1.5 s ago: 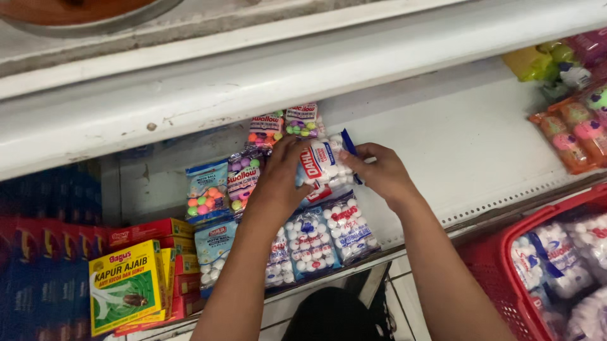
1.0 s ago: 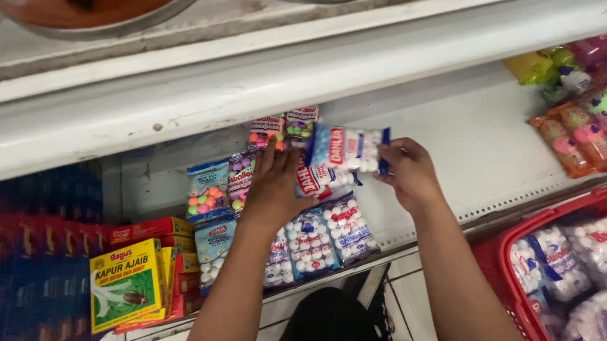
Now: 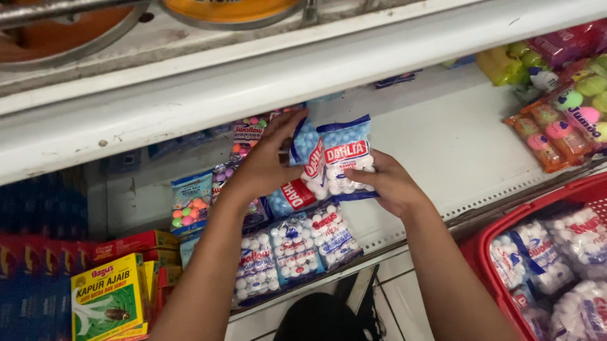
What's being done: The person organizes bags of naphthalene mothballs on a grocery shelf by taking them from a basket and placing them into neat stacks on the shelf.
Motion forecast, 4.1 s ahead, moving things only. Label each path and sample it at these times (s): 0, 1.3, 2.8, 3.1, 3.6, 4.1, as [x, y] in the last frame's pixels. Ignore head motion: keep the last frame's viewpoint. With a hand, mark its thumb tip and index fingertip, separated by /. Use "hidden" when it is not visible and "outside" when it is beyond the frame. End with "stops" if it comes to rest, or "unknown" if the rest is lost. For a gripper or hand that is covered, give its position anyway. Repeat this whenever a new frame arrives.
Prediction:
small blue and white Dahlia mothball bag: [347, 158] [365, 166] [366, 167] [362, 168] [368, 159] [359, 169]
left hand: [296, 175]/[303, 113] [333, 164]/[309, 148] [307, 153]/[308, 153] [321, 180]/[301, 149] [317, 156]/[300, 147] [299, 138]/[294, 166]
right hand: [344, 175]/[344, 154] [363, 151]/[365, 143] [357, 149]/[367, 145] [347, 174]/[365, 148] [355, 175]/[377, 142] [347, 182]/[360, 149]

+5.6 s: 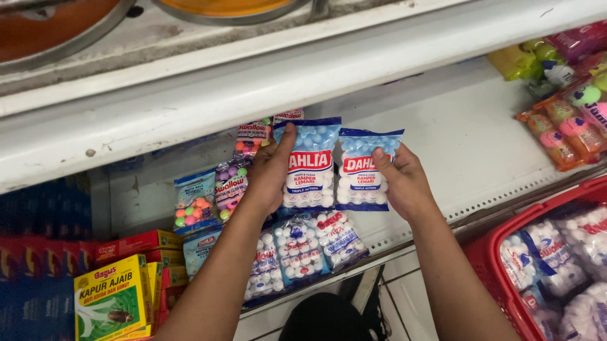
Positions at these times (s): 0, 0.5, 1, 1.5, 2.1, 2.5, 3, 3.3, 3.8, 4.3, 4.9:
small blue and white Dahlia mothball bag: [366, 170] [374, 162] [387, 158] [385, 161] [374, 165] [374, 164] [366, 160] stops
large blue and white Dahlia mothball bag: [309, 165] [304, 158] [283, 155] [293, 174] [303, 180] [305, 175] [305, 177] [306, 176] [300, 179] stops
left hand: [292, 132]/[311, 155] [280, 126]/[301, 142] [252, 158]/[260, 156] [270, 183]/[272, 186] [299, 182]/[278, 171] [322, 197]/[322, 158] [325, 197]/[322, 158] [303, 157]/[307, 147] [291, 143]/[295, 137] [391, 193]/[390, 188] [568, 285]/[563, 278]
right hand: [376, 147]/[367, 150] [384, 142]/[378, 146] [398, 138]/[395, 139] [395, 138]/[404, 140] [368, 149]/[364, 133] [375, 183]/[361, 143] [374, 183]/[343, 149] [368, 174]/[358, 152] [379, 171]/[370, 154] [566, 299]/[557, 284] [579, 325]/[573, 303]

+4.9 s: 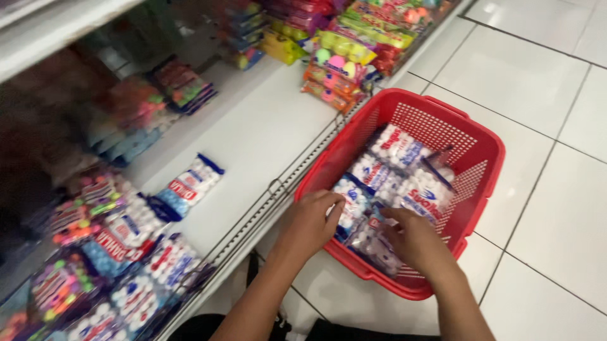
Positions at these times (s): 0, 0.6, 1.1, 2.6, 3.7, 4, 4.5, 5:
blue and white Swan mothball bag: [349, 204] [354, 203] [356, 198] [321, 280] [271, 273] [246, 246] [199, 200] [204, 221]
left hand: [341, 207]/[345, 201] [356, 223]/[335, 186] [350, 198]/[341, 192] [321, 270]/[312, 250] [265, 269]/[261, 247] [202, 259]/[211, 237] [171, 273]/[172, 256] [181, 259]/[179, 246]
right hand: [386, 227]/[381, 212] [381, 229]/[373, 214] [378, 230]/[374, 213] [324, 280]/[320, 266] [275, 284]/[275, 266] [243, 261]/[251, 234] [195, 197]/[204, 185] [205, 219]/[213, 217]

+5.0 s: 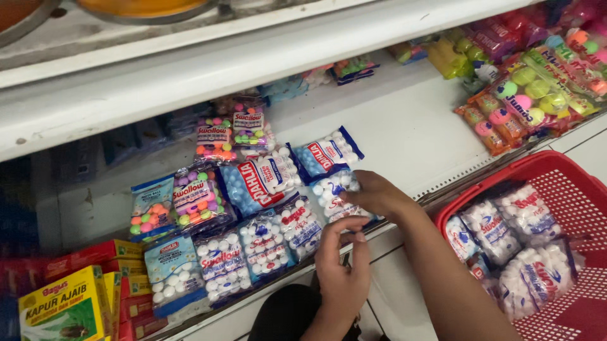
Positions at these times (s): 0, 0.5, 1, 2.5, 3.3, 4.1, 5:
blue and white Swan mothball bag: [461, 238] [461, 238] [461, 238] [449, 238] [506, 242] [416, 284] [376, 181]
left hand: [358, 236]/[363, 223] [363, 233]/[370, 221] [365, 231]/[368, 222] [424, 272]/[435, 272] [431, 267]/[436, 260] [430, 265]/[427, 269] [364, 230]/[426, 247]
right hand: [339, 196]/[344, 196] [340, 205]/[349, 182] [376, 207]/[382, 176] [447, 245]/[456, 262] [519, 261]/[543, 256] [421, 296]/[413, 276] [385, 186]/[392, 173]

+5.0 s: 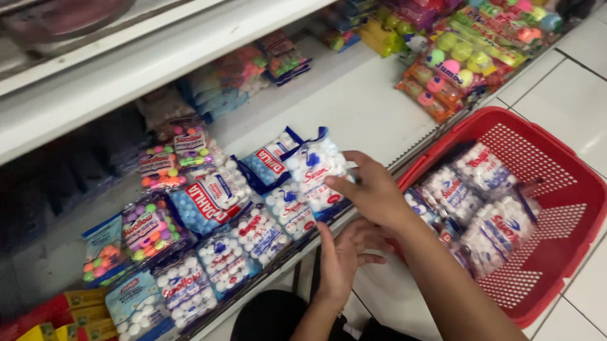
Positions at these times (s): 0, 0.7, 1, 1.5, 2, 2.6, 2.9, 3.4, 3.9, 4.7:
blue and white Swan mothball bag: [320, 174] [297, 202] [297, 202] [295, 206] [298, 207] [290, 203] stops
blue and white Swan mothball bag: [418, 206] [418, 206] [418, 206] [418, 206] [418, 206] [418, 206] [418, 206] [418, 210] [412, 211] [471, 200]
left hand: [317, 224]/[380, 226] [384, 246]/[397, 277] [385, 249]/[393, 277] [374, 244]/[391, 249] [379, 243]/[391, 250] [391, 247]/[401, 233] [392, 246]/[402, 236] [392, 246]/[402, 236] [435, 248]/[432, 231] [428, 244]/[428, 231]
right hand: [325, 178]/[335, 163] [306, 200]/[310, 181] [306, 207]/[308, 170] [289, 205]/[286, 189] [295, 198]/[293, 183] [452, 206]/[449, 205] [425, 215]/[438, 210] [391, 221]/[434, 191] [398, 222]/[424, 205] [463, 221]/[512, 176]

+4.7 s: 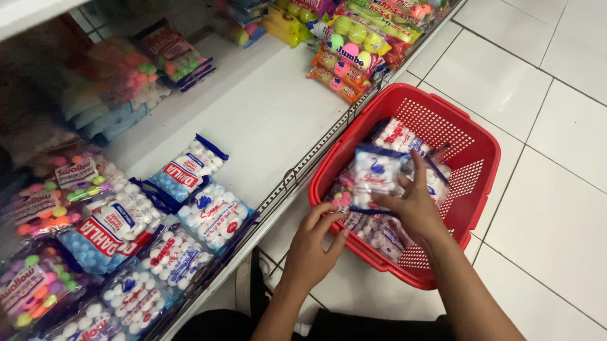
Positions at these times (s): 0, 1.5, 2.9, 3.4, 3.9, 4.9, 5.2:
blue and white Swan mothball bag: [378, 179] [295, 224] [271, 227] [205, 199] [207, 216] [214, 213] [207, 210]
left hand: [346, 230]/[345, 216] [281, 214]/[259, 187] [220, 205]/[208, 179] [112, 224]/[107, 214] [133, 216]/[127, 202] [184, 211]/[185, 200] [213, 222]/[216, 202]
right hand: [377, 200]/[413, 149] [307, 236]/[316, 213] [285, 221]/[280, 216] [217, 184]/[218, 178] [219, 200]/[219, 193] [220, 201]/[216, 184] [219, 213]/[212, 194]

